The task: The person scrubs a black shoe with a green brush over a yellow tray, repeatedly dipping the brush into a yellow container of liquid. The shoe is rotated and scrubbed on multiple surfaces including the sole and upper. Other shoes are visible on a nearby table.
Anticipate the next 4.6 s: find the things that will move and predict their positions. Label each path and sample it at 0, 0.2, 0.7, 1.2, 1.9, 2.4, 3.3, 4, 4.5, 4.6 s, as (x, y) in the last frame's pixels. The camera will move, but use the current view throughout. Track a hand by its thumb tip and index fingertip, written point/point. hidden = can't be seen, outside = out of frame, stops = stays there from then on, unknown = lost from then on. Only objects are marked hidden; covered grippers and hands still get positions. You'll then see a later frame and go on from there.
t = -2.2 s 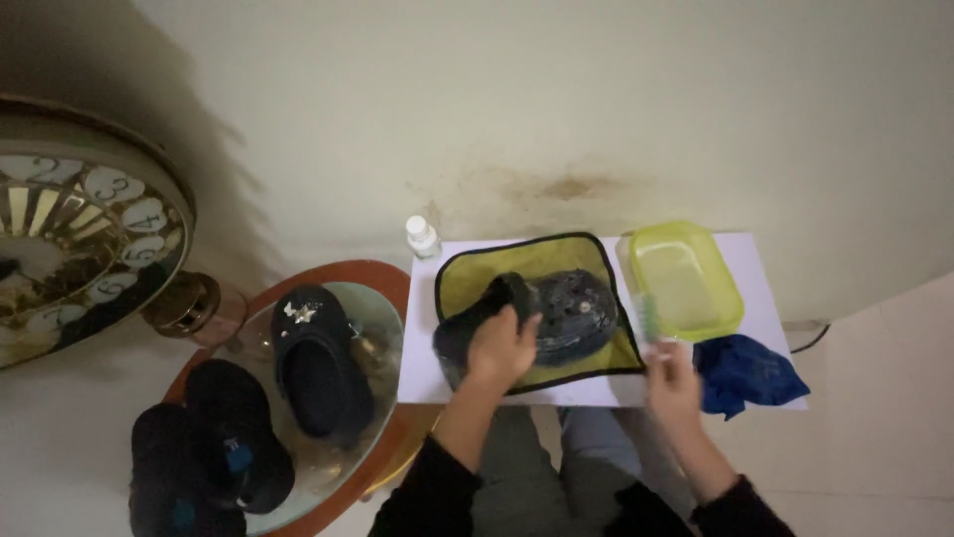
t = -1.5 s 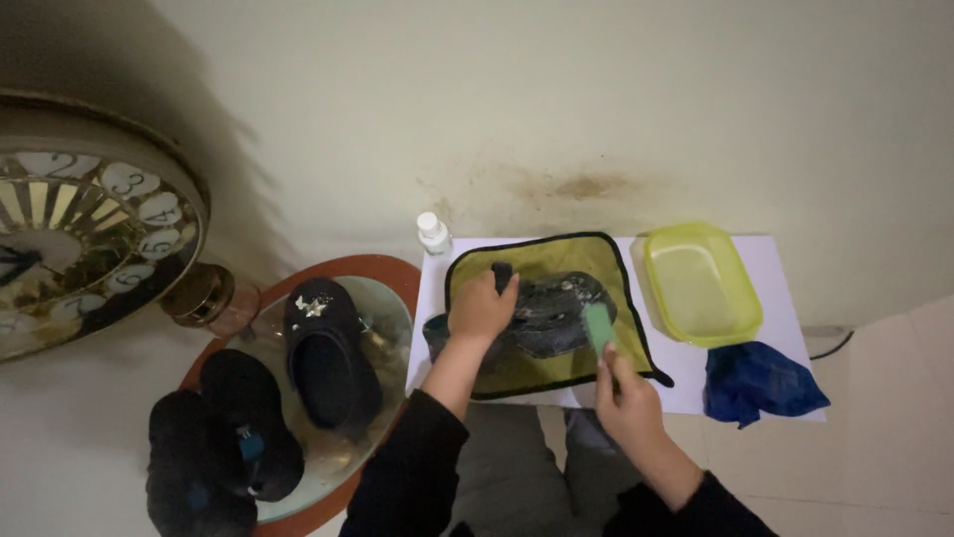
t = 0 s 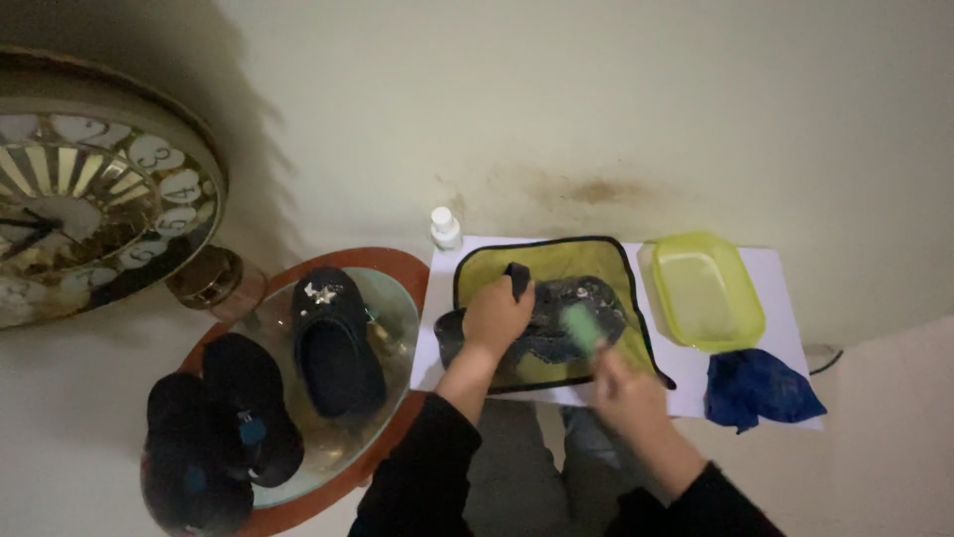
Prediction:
wet black clog: (537, 321) (536, 324) (541, 300) (548, 314) (546, 313) (551, 316) (552, 318) (550, 315) (547, 319) (542, 320)
green scrub brush: (586, 333) (615, 316) (658, 303) (649, 301) (582, 308) (588, 299) (586, 285) (596, 314) (604, 328) (626, 308)
left hand: (533, 284)/(514, 311) (547, 294)/(523, 303) (556, 342)/(544, 331) (540, 315)/(541, 340) (542, 332)/(558, 353) (559, 340)/(570, 370) (561, 347)/(566, 360) (553, 340)/(561, 368) (542, 346)/(553, 363) (537, 341)/(549, 358)
right hand: (600, 370)/(597, 350) (614, 347)/(618, 338) (660, 327)/(660, 322) (646, 328)/(652, 320) (577, 349)/(585, 332) (601, 340)/(597, 320) (588, 331)/(589, 305) (590, 358)/(594, 326) (613, 363)/(609, 356) (624, 352)/(622, 342)

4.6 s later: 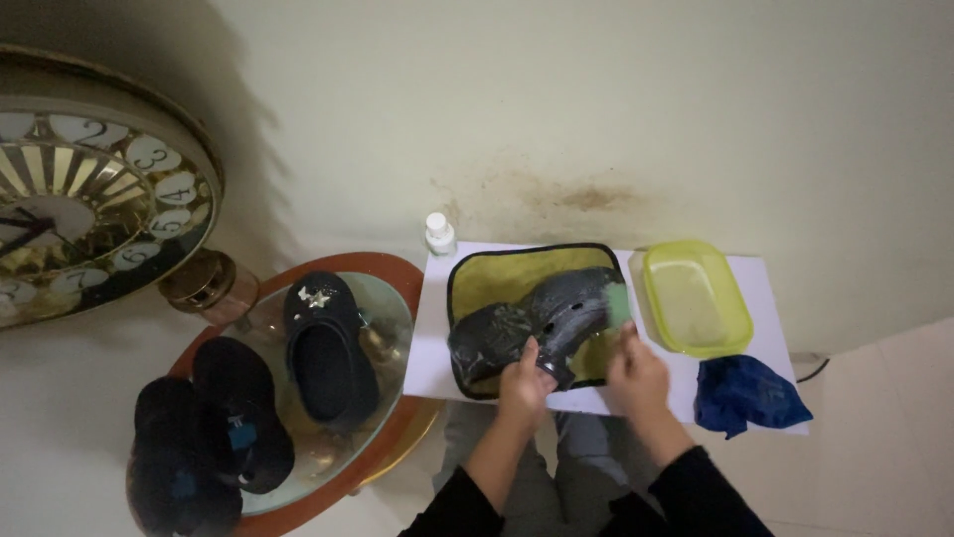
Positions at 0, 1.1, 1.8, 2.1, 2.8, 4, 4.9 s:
green scrub brush: (619, 312) (563, 348) (611, 284) (597, 283) (519, 322) (565, 321) (604, 319)
left hand: (531, 345)/(543, 362) (530, 340)/(541, 353) (547, 347)/(554, 373) (548, 349)/(554, 370) (552, 354)/(553, 368) (552, 354)/(551, 373) (533, 342)/(525, 370)
right hand: (617, 355)/(615, 346) (584, 382)/(573, 363) (608, 321)/(608, 308) (592, 324)/(595, 298) (538, 358)/(530, 338) (587, 351)/(578, 337) (619, 358)/(618, 367)

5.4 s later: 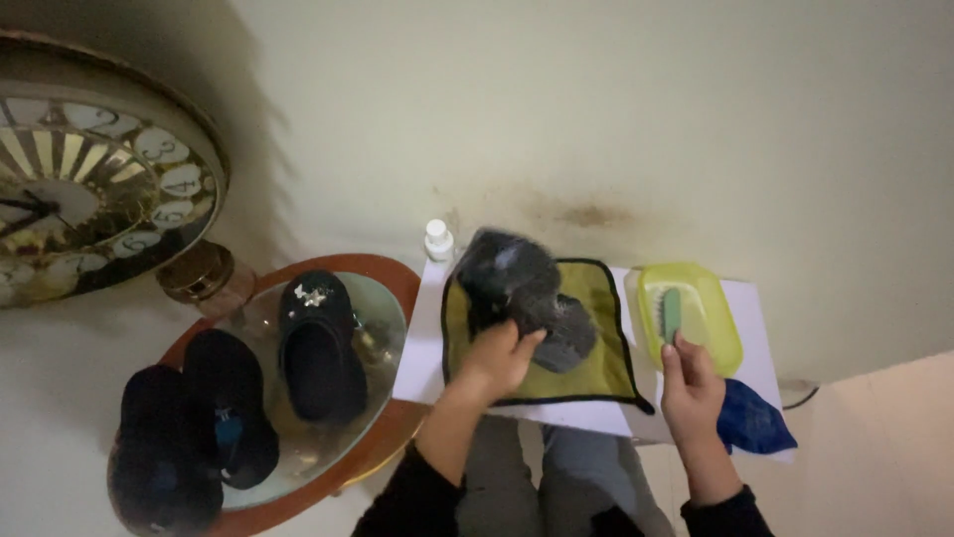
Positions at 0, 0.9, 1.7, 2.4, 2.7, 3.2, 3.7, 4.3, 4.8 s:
wet black clog: (525, 298) (539, 320) (539, 316) stops
green scrub brush: (671, 322) (624, 344) (570, 344) (577, 331) (608, 308) (573, 325) (612, 304) (595, 344) (628, 332)
left hand: (545, 336)/(524, 353) (544, 313)/(545, 272) (535, 331)/(529, 303) (532, 339)/(529, 305) (534, 329)/(530, 301) stops
right hand: (672, 350)/(679, 342) (623, 369)/(624, 361) (572, 384)/(571, 356) (578, 370)/(580, 351) (601, 344)/(604, 331) (579, 361)/(576, 341) (620, 317)/(618, 314) (603, 376)/(604, 354) (633, 344)/(633, 341)

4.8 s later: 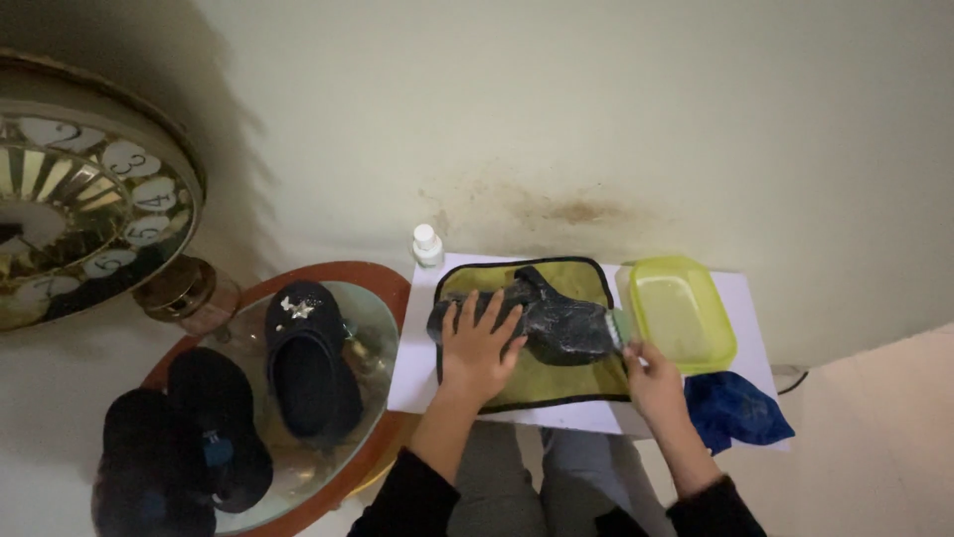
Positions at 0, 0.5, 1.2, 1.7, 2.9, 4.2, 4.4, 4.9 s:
wet black clog: (529, 319) (526, 316) (523, 316) (523, 315) (517, 318) (514, 307) (518, 307) (515, 319)
green scrub brush: (623, 334) (583, 310) (602, 306) (566, 330) (587, 316) (514, 287) (497, 324) (678, 299)
left hand: (524, 337)/(519, 309) (523, 334)/(519, 306) (522, 335)/(517, 309) (521, 335)/(516, 308) (504, 333)/(475, 296) (480, 338)/(442, 292) (477, 335)/(437, 292) (455, 367)/(453, 298)
right hand: (629, 347)/(629, 343) (579, 345)/(577, 333) (608, 327)/(609, 317) (571, 361)/(571, 343) (595, 338)/(594, 328) (523, 313)/(524, 311) (512, 376)/(503, 359) (683, 318)/(685, 314)

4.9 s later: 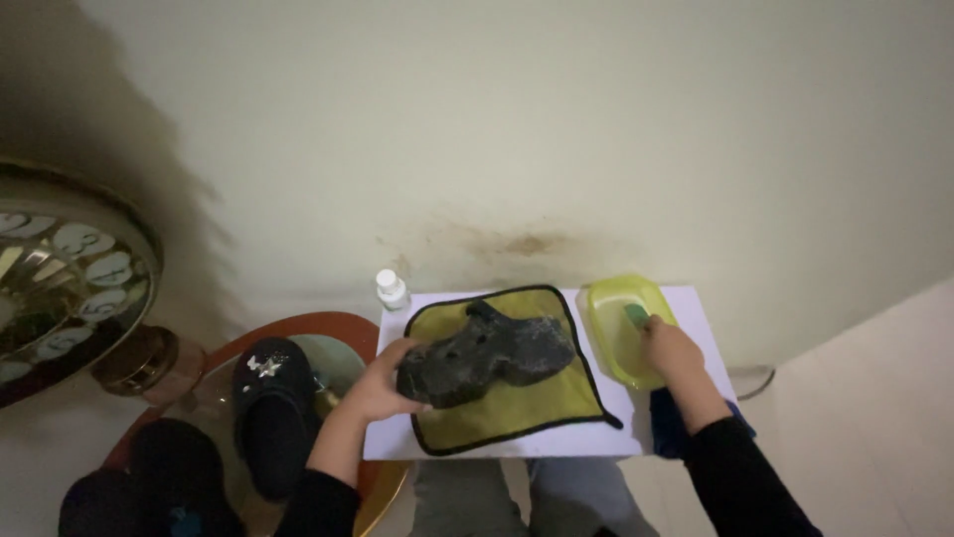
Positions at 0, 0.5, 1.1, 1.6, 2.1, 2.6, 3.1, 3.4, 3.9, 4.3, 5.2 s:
wet black clog: (486, 355) (502, 364) (498, 362) (500, 361) (500, 357) (507, 361) (517, 363) (517, 366) (519, 366) (512, 363) (509, 367)
green scrub brush: (639, 318) (617, 320) (635, 323) (633, 338) (632, 349) (637, 342) (507, 359) (518, 338) (476, 387) (491, 346) (478, 411)
left hand: (431, 409)/(424, 341) (470, 398)/(435, 356) (452, 369)/(413, 375) (444, 361)/(420, 360) (480, 421)/(417, 359) (493, 443)/(428, 346) (508, 433)/(452, 354) (511, 441)/(453, 358) (508, 419)/(464, 363) (515, 431)/(432, 364) (509, 426)/(459, 366)
right hand: (645, 335)/(648, 331) (623, 336)/(623, 327) (642, 346)/(643, 337) (643, 348)/(647, 357) (637, 358)/(644, 361) (641, 350)/(643, 357) (512, 391)/(515, 393) (528, 369)/(525, 358) (493, 422)/(488, 403) (517, 378)/(505, 369) (510, 449)/(495, 420)

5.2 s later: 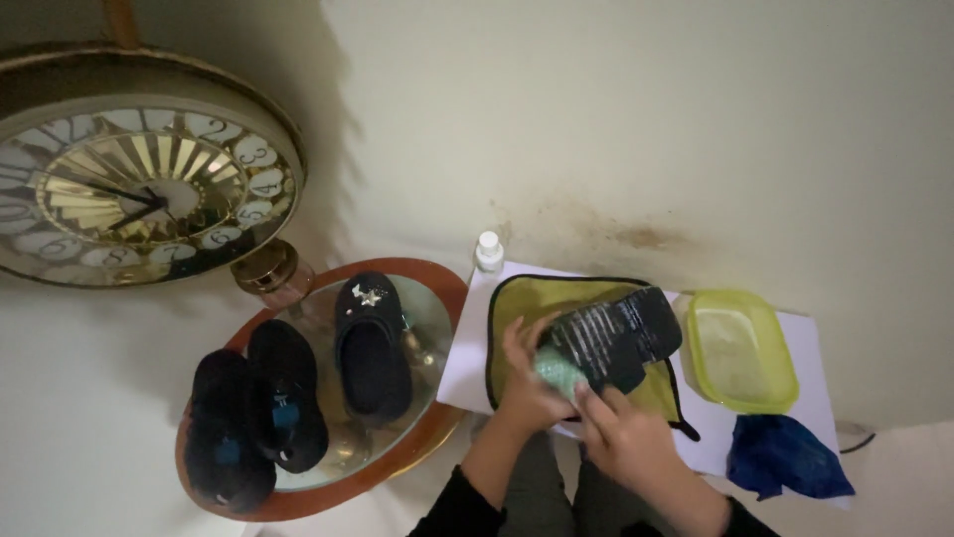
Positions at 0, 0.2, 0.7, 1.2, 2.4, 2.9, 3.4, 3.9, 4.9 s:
wet black clog: (608, 339) (612, 342) (605, 335) (606, 341) (593, 335) (582, 331) stops
green scrub brush: (563, 374) (586, 334) (563, 353) (602, 375) (629, 347) (596, 365) (615, 345) (580, 367) (586, 365)
left hand: (593, 396)/(559, 325) (608, 412)/(553, 325) (595, 394)/(527, 317) (588, 404)/(543, 325) (583, 404)/(527, 327) (576, 383)/(507, 328) (568, 372)/(510, 336) (559, 365)/(512, 340) (560, 375)/(511, 341)
right hand: (587, 418)/(579, 387) (607, 367)/(603, 351) (583, 389)/(583, 390) (618, 408)/(616, 389) (632, 373)/(634, 371) (592, 397)/(598, 417) (615, 368)/(614, 384) (578, 400)/(575, 402) (588, 402)/(587, 408)

